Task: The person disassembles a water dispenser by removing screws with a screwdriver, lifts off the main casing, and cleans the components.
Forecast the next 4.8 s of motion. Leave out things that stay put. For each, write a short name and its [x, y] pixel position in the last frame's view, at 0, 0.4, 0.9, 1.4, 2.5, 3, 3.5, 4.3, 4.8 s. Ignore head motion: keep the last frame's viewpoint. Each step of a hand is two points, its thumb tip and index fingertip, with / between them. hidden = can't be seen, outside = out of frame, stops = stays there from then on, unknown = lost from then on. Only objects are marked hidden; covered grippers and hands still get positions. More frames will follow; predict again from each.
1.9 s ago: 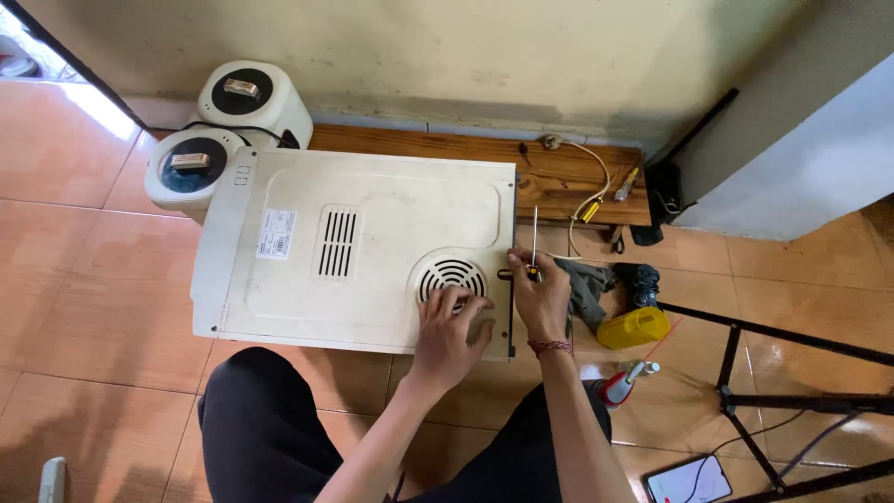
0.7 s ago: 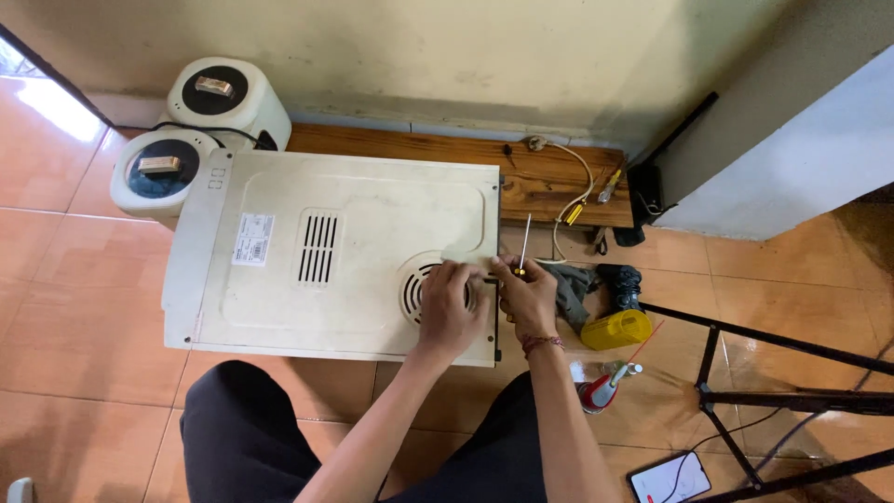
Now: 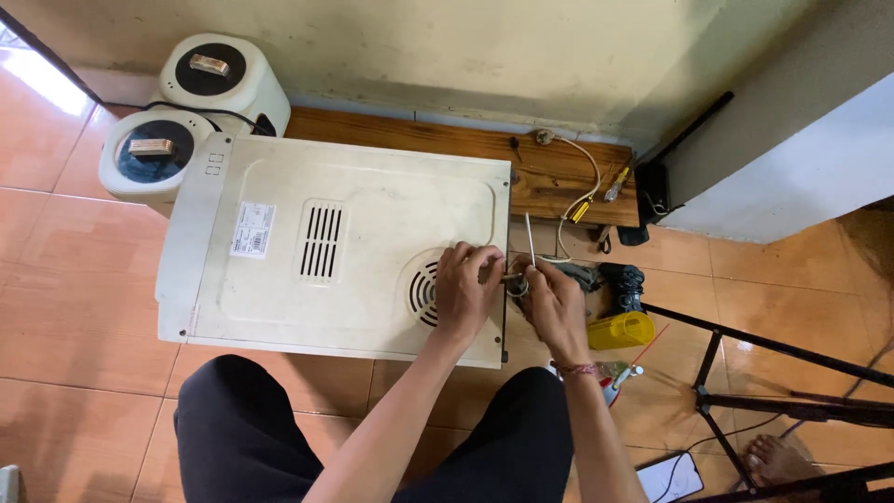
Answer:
yellow-and-black handled screwdriver: [532, 260] [553, 294] [548, 295] [542, 290] hidden hidden hidden hidden hidden
left hand: [503, 260]/[501, 260] [499, 261]/[501, 254] [498, 264]/[502, 258] [496, 264]/[500, 257] [497, 266]/[502, 255] [498, 266]/[505, 254] [498, 277]/[497, 248] stops
right hand: [533, 271]/[517, 267] [534, 295]/[531, 274] [535, 296]/[529, 277] [536, 294]/[529, 277] [524, 257]/[525, 251] [523, 246]/[527, 250] [529, 250]/[520, 241] [520, 241]/[520, 244] [512, 252]/[524, 245]

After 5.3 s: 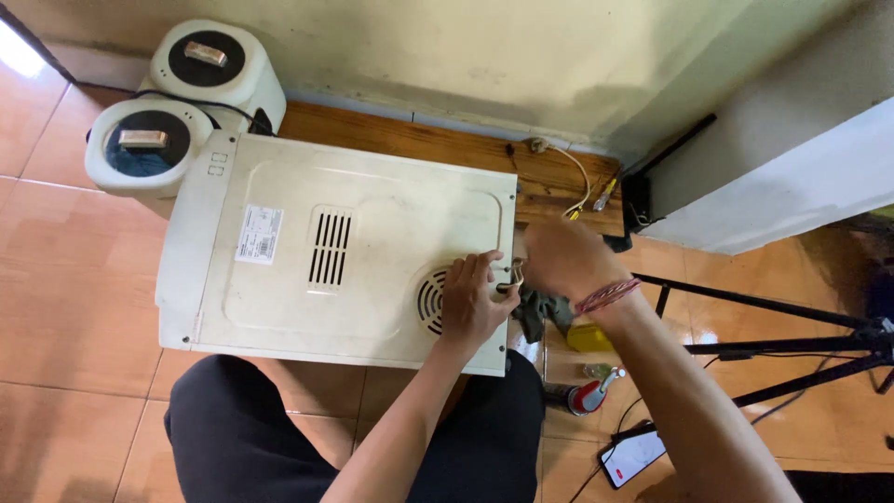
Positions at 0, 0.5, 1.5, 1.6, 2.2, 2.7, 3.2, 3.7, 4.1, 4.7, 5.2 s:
left hand: [511, 289]/[501, 258] [515, 302]/[503, 253] [502, 314]/[495, 242] [502, 314]/[495, 242] [502, 315]/[496, 244] [507, 312]/[497, 244] [510, 314]/[501, 251] [506, 309]/[499, 266] stops
right hand: [524, 261]/[540, 261] [537, 268]/[537, 274] [528, 223]/[525, 223] [529, 229]/[526, 224] [518, 249]/[526, 229] [507, 247]/[518, 237] [514, 247]/[525, 241] [521, 250]/[522, 246] [537, 251]/[533, 251] [513, 245]/[519, 232] [527, 246]/[527, 259]

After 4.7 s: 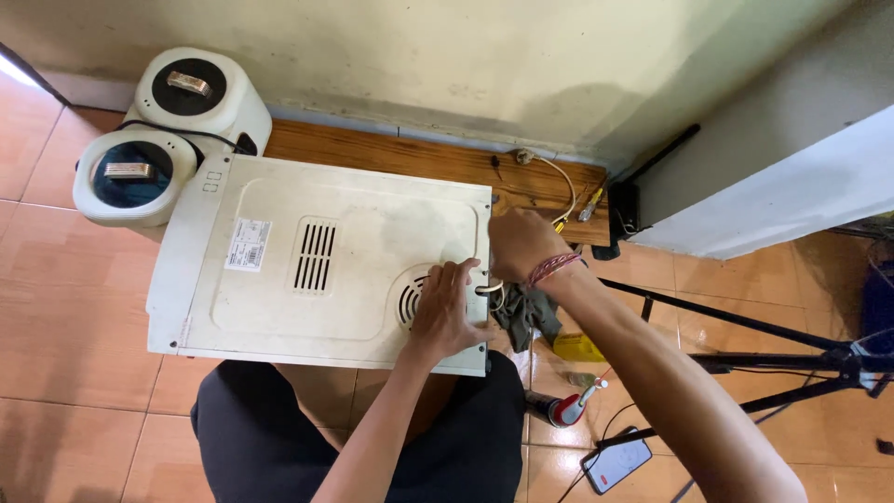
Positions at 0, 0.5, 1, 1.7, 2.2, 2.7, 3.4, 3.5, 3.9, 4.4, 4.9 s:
yellow-and-black handled screwdriver: hidden hidden hidden hidden hidden hidden [530, 263] [536, 270] [533, 266] [534, 219] [526, 206]
left hand: [485, 328]/[478, 265] [486, 327]/[480, 263] [486, 327]/[479, 263] [487, 328]/[472, 271] [482, 329]/[473, 269] [466, 295]/[449, 257] [441, 294]/[446, 271] [454, 295]/[457, 267] [462, 292]/[458, 264] [458, 292]/[456, 264] [456, 299]/[454, 269]
right hand: [497, 260]/[504, 246] [509, 262]/[509, 275] [508, 265]/[512, 260] [493, 269]/[496, 282] [498, 261]/[508, 265] [478, 290]/[481, 286] [533, 253]/[533, 260] [541, 263]/[542, 268] [541, 256]/[540, 260] [529, 229]/[537, 220] [521, 217]/[523, 210]

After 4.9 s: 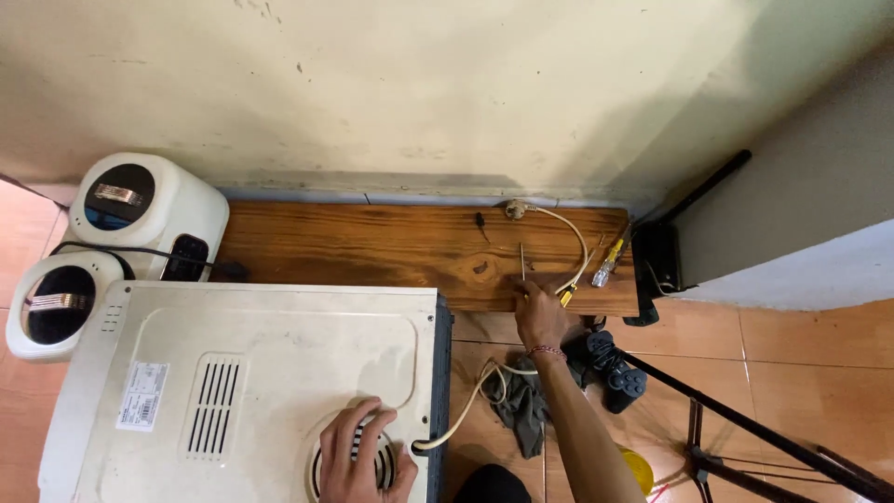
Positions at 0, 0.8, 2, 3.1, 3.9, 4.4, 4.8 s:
left hand: [403, 456]/[396, 418] [384, 441]/[381, 429] [92, 467]/[100, 450] [242, 471]/[198, 432] [235, 481]/[216, 444] [243, 476]/[228, 438] [244, 473]/[222, 438]
right hand: [517, 295]/[521, 283] [435, 320]/[436, 298] outside/[146, 478] [264, 497]/[260, 450] outside/[302, 477] [309, 496]/[316, 472] [311, 496]/[313, 465]

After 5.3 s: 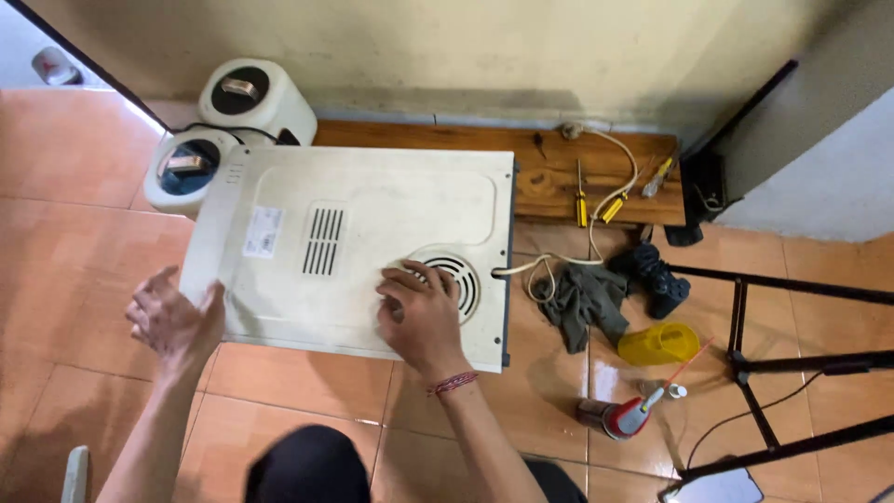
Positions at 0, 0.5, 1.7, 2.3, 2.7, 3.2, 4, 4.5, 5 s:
white water dispenser: [349, 254] [353, 252] [351, 264] [326, 267] [341, 255] [317, 260] [322, 251] [330, 235] [323, 243]
left hand: [218, 286]/[176, 269] [211, 281]/[197, 284] [183, 291]/[181, 288] [96, 272]/[57, 233] [183, 315]/[120, 225] [161, 346]/[72, 266] [189, 365]/[91, 281] [357, 346]/[311, 302] [358, 372]/[325, 337]
right hand: [385, 304]/[378, 294] [464, 275]/[478, 247] [477, 308]/[545, 291] [484, 308]/[536, 300] [530, 305]/[560, 314] [510, 308]/[536, 315] [513, 313]/[535, 329] [517, 303]/[532, 312] [517, 306]/[529, 313]

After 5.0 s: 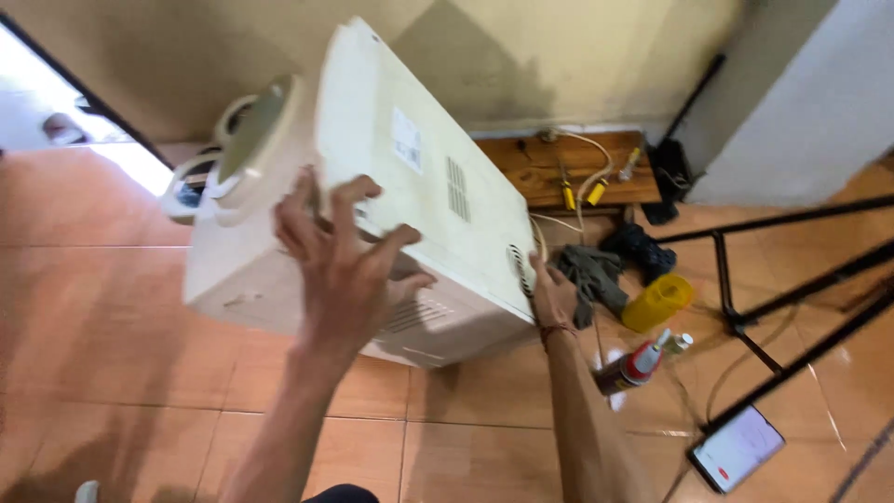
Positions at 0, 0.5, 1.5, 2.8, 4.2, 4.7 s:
white water dispenser: [366, 212] [393, 216] [434, 200] [423, 213] [456, 206] [429, 210]
left hand: [433, 275]/[414, 235] [488, 262]/[479, 235] [544, 251]/[576, 243] [494, 248]/[486, 224] [535, 329]/[457, 234] [525, 345]/[479, 260]
right hand: [534, 255]/[540, 272] [529, 255]/[535, 266] [546, 244]/[531, 246] [504, 188]/[545, 127] [594, 162]/[613, 118] unknown

